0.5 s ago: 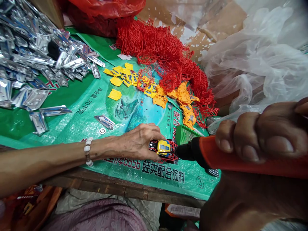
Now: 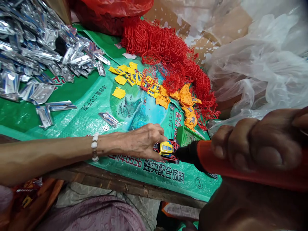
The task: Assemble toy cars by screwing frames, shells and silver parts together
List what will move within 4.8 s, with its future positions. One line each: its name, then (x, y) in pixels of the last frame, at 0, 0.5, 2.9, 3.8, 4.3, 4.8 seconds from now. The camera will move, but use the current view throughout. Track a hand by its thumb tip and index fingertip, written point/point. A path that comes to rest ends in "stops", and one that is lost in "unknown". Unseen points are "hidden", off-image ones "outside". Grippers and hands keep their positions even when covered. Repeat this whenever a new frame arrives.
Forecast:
toy car with red frame and yellow roof: (167, 150) (165, 148) hidden (143, 137) stops
orange car shell with blue stripes: hidden hidden (166, 143) (161, 152) (156, 155) (159, 142)
left hand: (164, 162)/(162, 152) (157, 158)/(166, 141) unknown

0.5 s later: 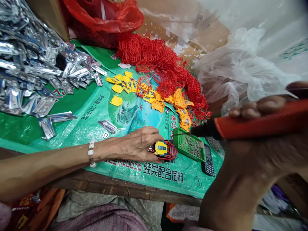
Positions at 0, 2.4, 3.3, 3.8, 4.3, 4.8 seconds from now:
toy car with red frame and yellow roof: (163, 150) hidden (141, 141) (143, 141) stops
orange car shell with blue stripes: hidden (163, 146) (159, 154) (155, 158) (157, 145) (155, 143)

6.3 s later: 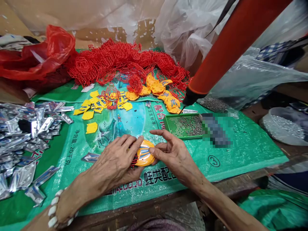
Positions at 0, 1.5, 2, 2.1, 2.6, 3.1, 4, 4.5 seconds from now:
orange electric screwdriver: (231, 44) (231, 44) (241, 28) (244, 24) outside outside outside hidden
toy car with red frame and yellow roof: (134, 155) (116, 150) (113, 150) (114, 151) (121, 161) (121, 158) (134, 155) (141, 154)
orange car shell with blue stripes: (145, 153) (116, 130) (115, 125) (115, 126) (127, 139) (127, 140) (147, 153) (152, 151)
left hand: (140, 159)/(144, 139) (103, 146)/(120, 129) (97, 141)/(127, 124) (97, 139)/(127, 125) (110, 154)/(125, 142) (113, 146)/(127, 142) (144, 162)/(145, 142) (150, 159)/(150, 139)

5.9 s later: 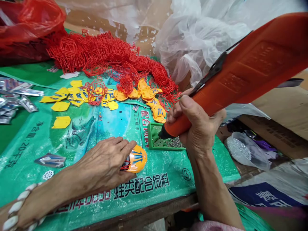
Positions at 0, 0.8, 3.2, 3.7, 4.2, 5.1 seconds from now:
orange electric screwdriver: (233, 77) (232, 110) hidden hidden hidden hidden
left hand: (131, 169)/(135, 146) (134, 170)/(135, 148) (133, 171)/(142, 159) (134, 170)/(140, 155) (132, 169)/(135, 158) (138, 164)/(138, 158)

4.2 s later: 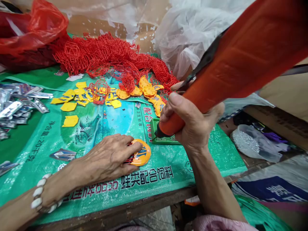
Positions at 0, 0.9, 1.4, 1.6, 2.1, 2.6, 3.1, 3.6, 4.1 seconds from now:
orange electric screwdriver: hidden hidden (194, 116) (193, 117) (191, 114) (191, 113) (178, 107) (173, 105) (165, 108)
left hand: (137, 162)/(139, 152) (142, 157)/(142, 151) (140, 152)/(141, 151) (140, 152)/(139, 152) (139, 152)/(140, 152) (141, 156)/(141, 150) (140, 168)/(136, 146) (140, 168)/(135, 149) (140, 167)/(137, 149)

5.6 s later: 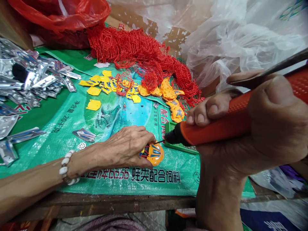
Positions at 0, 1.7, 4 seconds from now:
orange electric screwdriver: (243, 116) (283, 103) (264, 123)
right hand: (240, 90)/(237, 81) (255, 89)/(252, 91) outside/(282, 87)

